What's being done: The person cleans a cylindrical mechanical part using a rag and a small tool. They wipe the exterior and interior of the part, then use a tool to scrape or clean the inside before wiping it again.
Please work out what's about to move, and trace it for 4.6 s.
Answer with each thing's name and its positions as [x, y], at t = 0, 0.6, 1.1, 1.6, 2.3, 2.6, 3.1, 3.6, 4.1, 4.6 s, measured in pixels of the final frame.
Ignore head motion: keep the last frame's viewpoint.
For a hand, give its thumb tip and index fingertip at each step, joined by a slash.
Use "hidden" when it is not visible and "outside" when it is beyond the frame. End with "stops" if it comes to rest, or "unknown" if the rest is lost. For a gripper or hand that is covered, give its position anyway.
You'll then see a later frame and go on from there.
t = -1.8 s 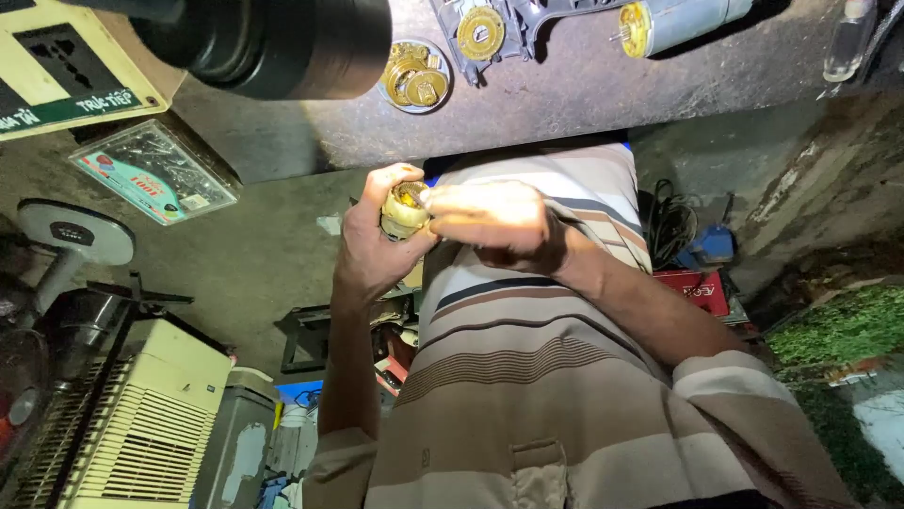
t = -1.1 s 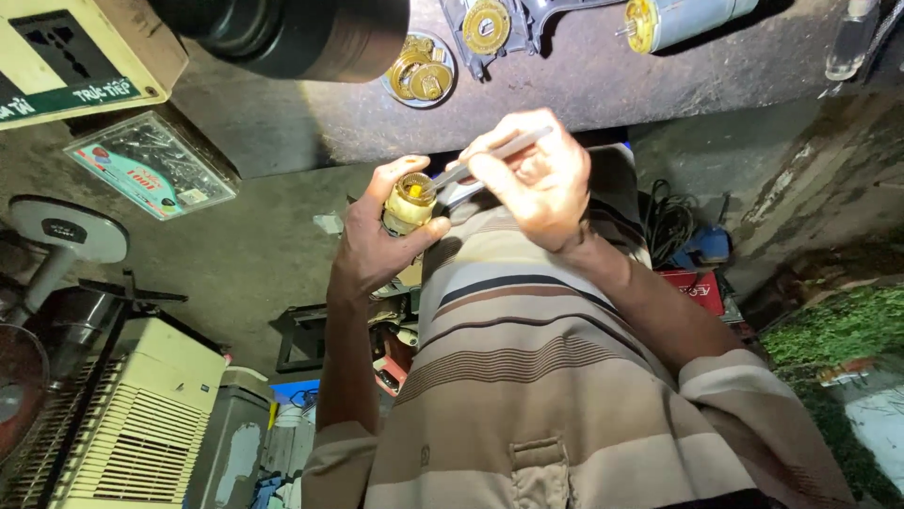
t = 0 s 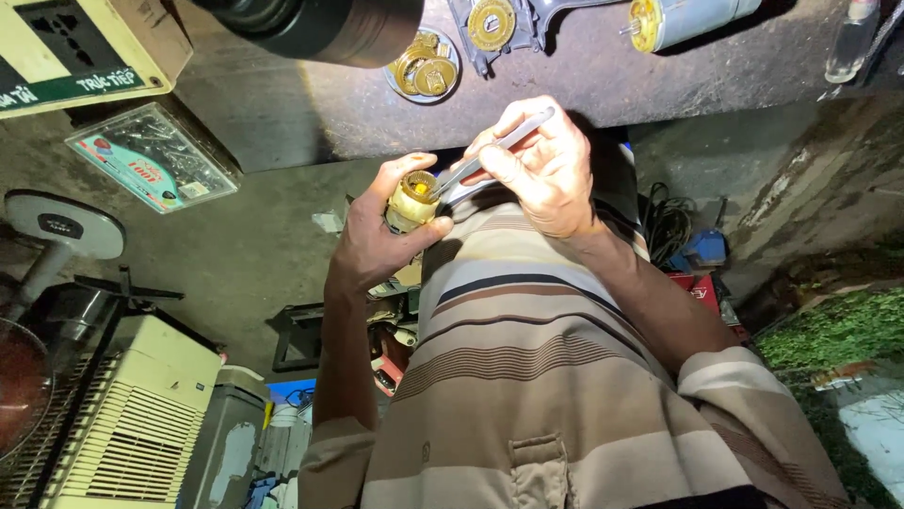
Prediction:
cream and grey drill gearbox with chuck: [411, 204] [413, 201] [414, 191] [419, 186] [441, 204] [435, 221] [430, 193] [421, 202] stops
metal tweezers: [496, 148] [505, 98] [498, 46] [532, 32] [493, 180] hidden hidden hidden hidden hidden
greasy brass-coloured ring gear: [420, 187] [424, 143] [426, 93] [436, 86] [443, 75] stops
left hand: [450, 225]/[432, 159] [448, 219]/[404, 137] [452, 209]/[427, 135] [459, 205]/[426, 122] [462, 220]/[415, 170] [478, 254]/[438, 178] [457, 222]/[418, 172] [443, 223]/[415, 175] [436, 218]/[414, 179] [449, 210]/[419, 169]
right hand: [486, 150]/[500, 133] [498, 94]/[514, 77] [488, 43]/[520, 18] [526, 29]/[557, 22] [433, 236]/[426, 164] [425, 261]/[431, 204] [410, 217]/[421, 175] [409, 226]/[407, 176] [411, 234]/[400, 179] [408, 224]/[405, 178]

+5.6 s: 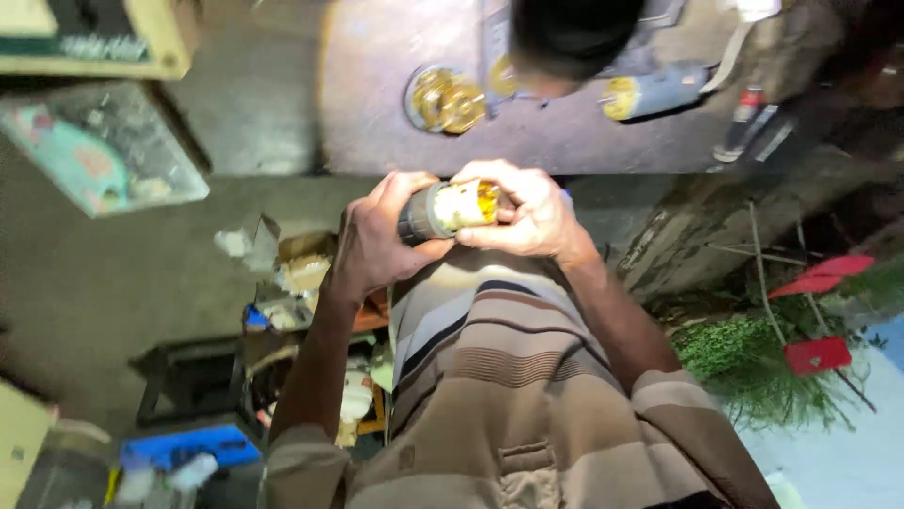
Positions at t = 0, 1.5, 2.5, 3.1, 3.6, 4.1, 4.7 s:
cream and grey drill gearbox with chuck: [446, 209] [597, 196] [528, 261] [538, 254] [533, 200] [511, 198] [507, 187]
dirty beige rag: hidden hidden [527, 182] [695, 167] stops
left hand: [445, 243]/[430, 186] [623, 224]/[615, 164] [537, 283]/[538, 273] [522, 264]/[548, 238] [532, 229]/[549, 165] [499, 205]/[488, 167] [498, 179]/[495, 169]

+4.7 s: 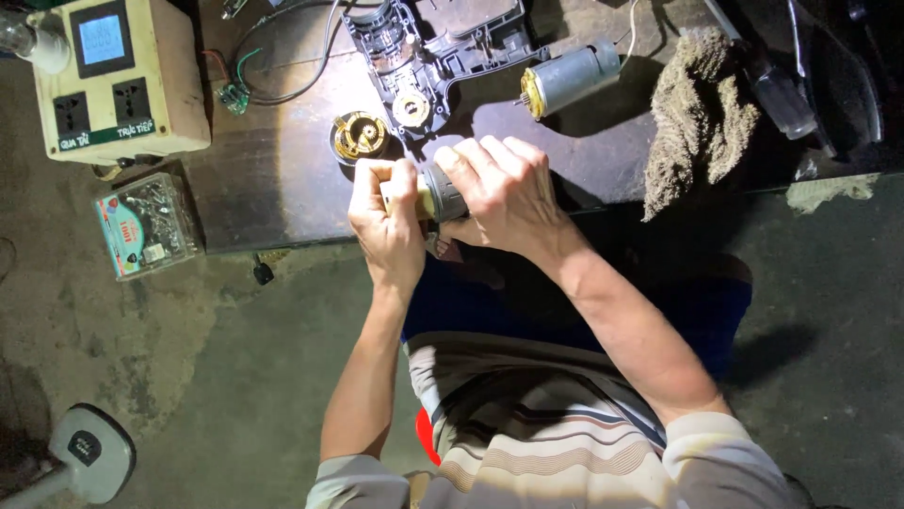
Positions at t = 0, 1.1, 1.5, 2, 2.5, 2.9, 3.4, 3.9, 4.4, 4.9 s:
cream and grey drill gearbox with chuck: [435, 192] [434, 186] [428, 179] [421, 181] [425, 180] [431, 184] [434, 179] [431, 187] [429, 192] [418, 178]
left hand: [401, 165]/[412, 172] [388, 159]/[406, 178] [381, 154]/[403, 164] [378, 157]/[401, 171] [386, 154]/[409, 175] [385, 157]/[408, 181] [377, 144]/[399, 163] [400, 161]/[415, 163] [362, 155]/[394, 173] [342, 154]/[377, 171]
right hand: [422, 210]/[437, 158] [440, 174]/[444, 157] [444, 152]/[433, 146] [442, 158]/[451, 162] [431, 155]/[431, 150] [460, 184]/[467, 176] [430, 199]/[440, 146] [426, 203]/[432, 152] [426, 229]/[415, 151] [442, 193]/[433, 148]

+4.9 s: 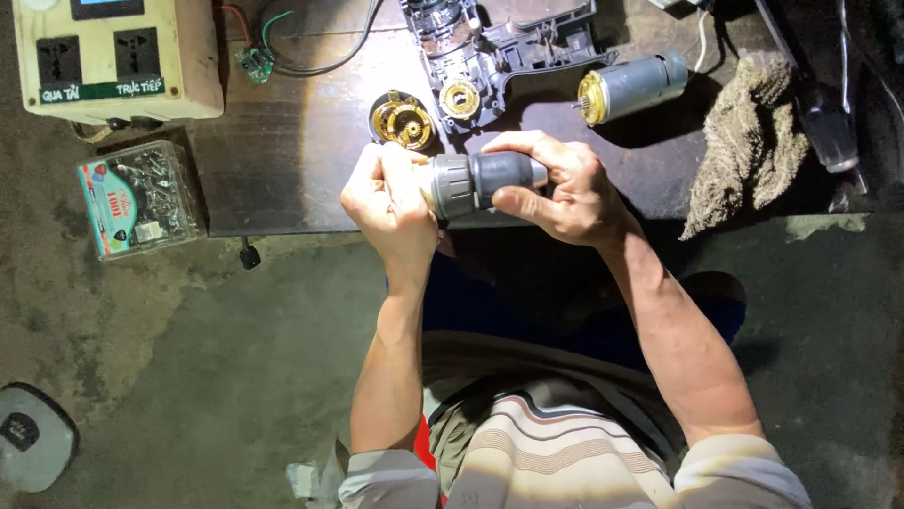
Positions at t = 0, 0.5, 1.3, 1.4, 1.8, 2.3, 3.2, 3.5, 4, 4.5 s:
cream and grey drill gearbox with chuck: [470, 181] [466, 171] [520, 168] [523, 174] [497, 193] [514, 207] [512, 202] [500, 203] [543, 337] [511, 333]
left hand: [392, 147]/[426, 169] [454, 189]/[422, 156] [530, 190]/[474, 140] [532, 196]/[486, 148] [528, 221]/[468, 169] [552, 242]/[500, 186] [543, 245]/[488, 183] [530, 248]/[469, 185] [548, 356]/[521, 303] [532, 340]/[502, 305]
right hand: [492, 199]/[486, 150] [507, 171]/[501, 122] [574, 107]/[553, 81] [579, 107]/[550, 91] [556, 125]/[515, 124] [561, 128]/[510, 130] [560, 139]/[534, 114] [538, 160]/[520, 121] [556, 292]/[528, 286] [533, 327]/[526, 288]

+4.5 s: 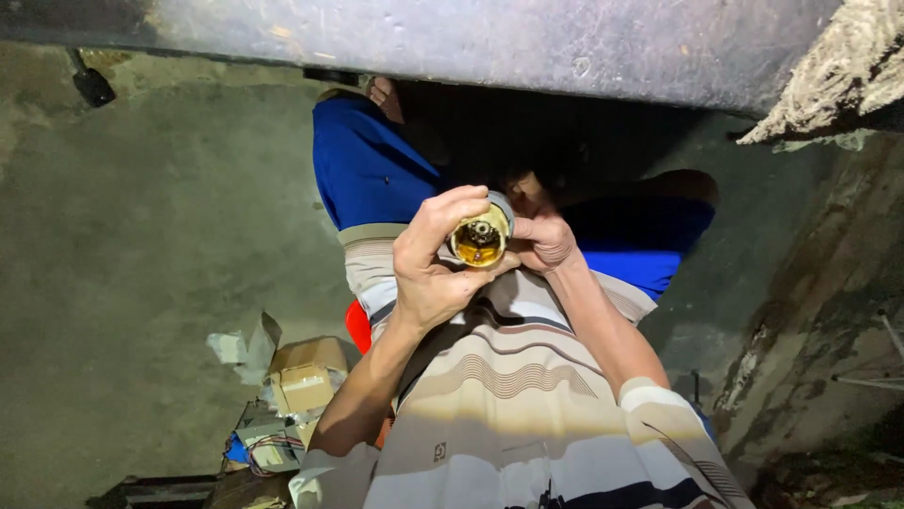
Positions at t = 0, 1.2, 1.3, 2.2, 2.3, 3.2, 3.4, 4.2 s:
cream and grey drill gearbox with chuck: [482, 233] [483, 239] [480, 242] [469, 229] [477, 232] [500, 235] stops
left hand: [518, 253]/[485, 204] [515, 267]/[490, 215] [521, 266]/[488, 215] [437, 248]/[432, 194] [448, 251]/[441, 196] [418, 203]/[471, 201] [444, 216]/[467, 210] [457, 201]/[473, 213]
right hand: [503, 224]/[500, 174] [513, 206]/[499, 198] [514, 204]/[499, 206] [483, 267]/[496, 200] [483, 270]/[498, 199] [502, 258]/[520, 204] [508, 259]/[521, 212] [502, 235]/[510, 200]

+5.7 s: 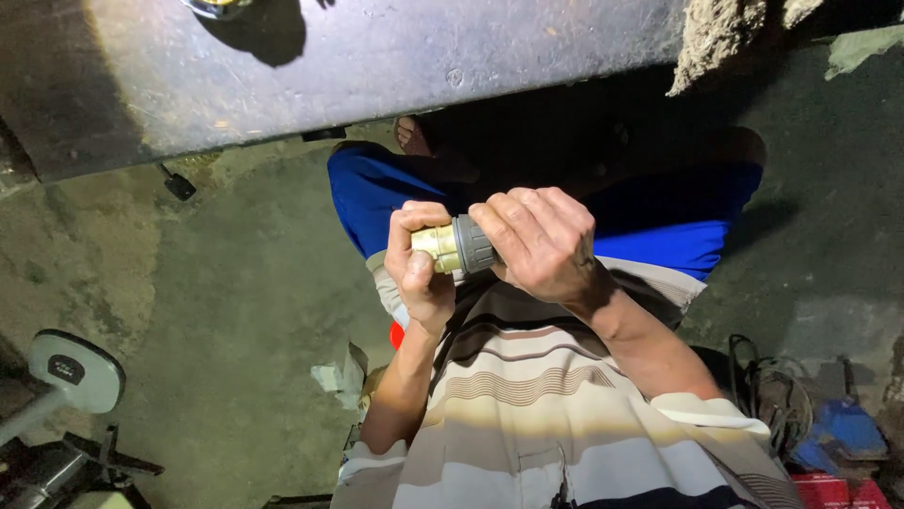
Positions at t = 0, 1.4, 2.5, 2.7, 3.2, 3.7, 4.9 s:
left hand: [430, 252]/[445, 222] [439, 197]/[443, 218] [435, 194]/[442, 213] [458, 198]/[447, 193] [450, 228]/[460, 232] [463, 242]/[463, 244] [437, 213]/[459, 219]
right hand: [491, 222]/[474, 209] [451, 244]/[470, 218] [440, 247]/[466, 209] [451, 240]/[465, 199] [453, 269]/[459, 232] [462, 287]/[462, 255] [467, 271]/[471, 234]

